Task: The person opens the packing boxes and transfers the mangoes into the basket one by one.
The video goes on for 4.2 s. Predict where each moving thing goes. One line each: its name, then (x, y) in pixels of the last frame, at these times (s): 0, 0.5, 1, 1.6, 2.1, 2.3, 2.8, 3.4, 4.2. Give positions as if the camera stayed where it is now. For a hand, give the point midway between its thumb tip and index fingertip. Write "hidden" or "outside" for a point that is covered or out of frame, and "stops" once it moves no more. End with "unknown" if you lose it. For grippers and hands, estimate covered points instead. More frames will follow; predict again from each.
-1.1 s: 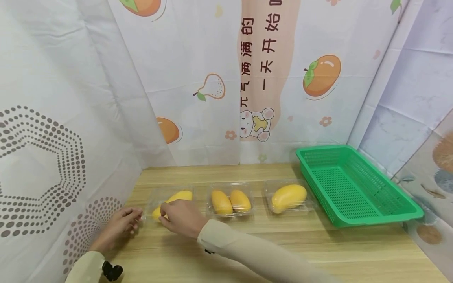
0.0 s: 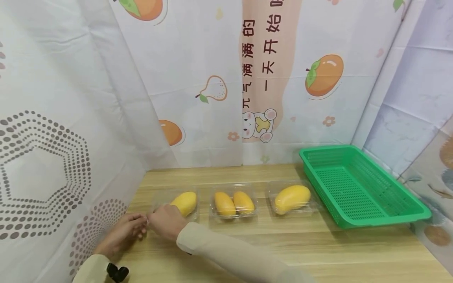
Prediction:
right hand: (147, 224) (147, 227) (146, 228) (146, 227) (147, 226) (145, 226) (146, 226) (160, 224) (180, 220)

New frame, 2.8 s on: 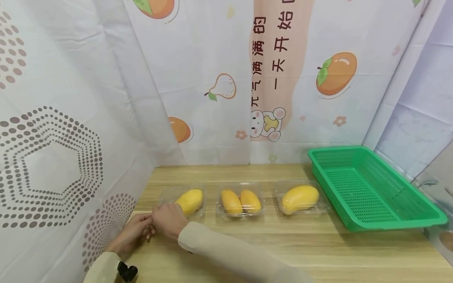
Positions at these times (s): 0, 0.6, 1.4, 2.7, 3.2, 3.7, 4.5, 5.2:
right hand: (155, 220) (168, 219) (188, 216) (189, 216) (187, 206) (190, 195) (193, 175) (196, 175)

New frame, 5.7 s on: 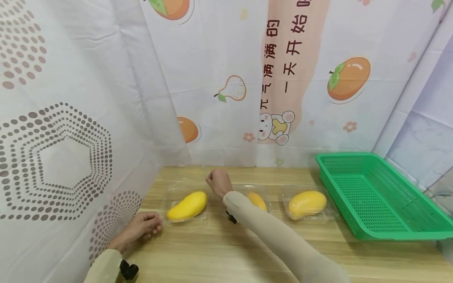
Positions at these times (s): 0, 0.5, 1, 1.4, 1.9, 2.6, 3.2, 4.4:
right hand: (204, 183) (205, 184) (207, 189) (210, 189) (211, 191) (211, 192) (208, 191) (193, 212)

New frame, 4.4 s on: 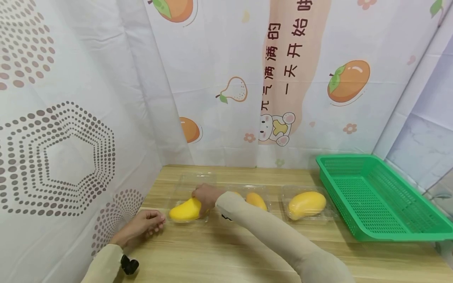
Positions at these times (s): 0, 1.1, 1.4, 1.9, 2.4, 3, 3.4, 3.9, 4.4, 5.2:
long yellow mango: (189, 209) (188, 210) (187, 208) (185, 202) (191, 197) (200, 194) (206, 191) (214, 190) (225, 189) (242, 186)
right hand: (194, 211) (194, 214) (193, 211) (192, 204) (197, 201) (207, 197) (213, 194) (220, 193) (230, 192) (248, 189)

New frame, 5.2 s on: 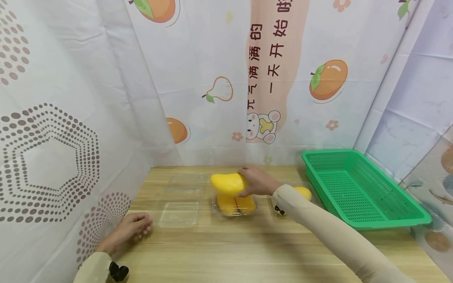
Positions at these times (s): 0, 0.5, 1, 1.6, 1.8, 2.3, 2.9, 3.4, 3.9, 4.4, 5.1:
long yellow mango: (230, 184) (241, 178) (247, 177) (256, 175) (260, 175) (269, 172) (282, 169) (293, 169) (306, 170) (321, 172) (342, 181)
right hand: (236, 187) (246, 183) (252, 183) (263, 181) (266, 181) (275, 178) (288, 177) (299, 176) (311, 178) (326, 181) (348, 194)

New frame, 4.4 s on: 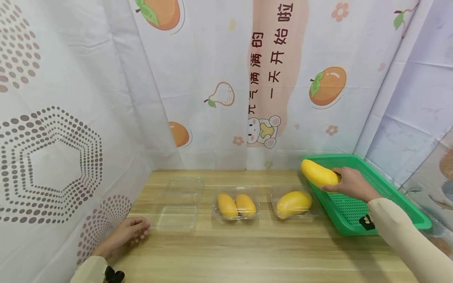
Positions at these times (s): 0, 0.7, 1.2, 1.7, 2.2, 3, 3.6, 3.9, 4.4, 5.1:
long yellow mango: (321, 175) (342, 185) (347, 196) (349, 204) (351, 207) stops
right hand: (326, 185) (348, 198) (354, 209) (356, 218) (358, 221) (357, 209) (345, 196) (334, 188) (314, 187) (294, 187)

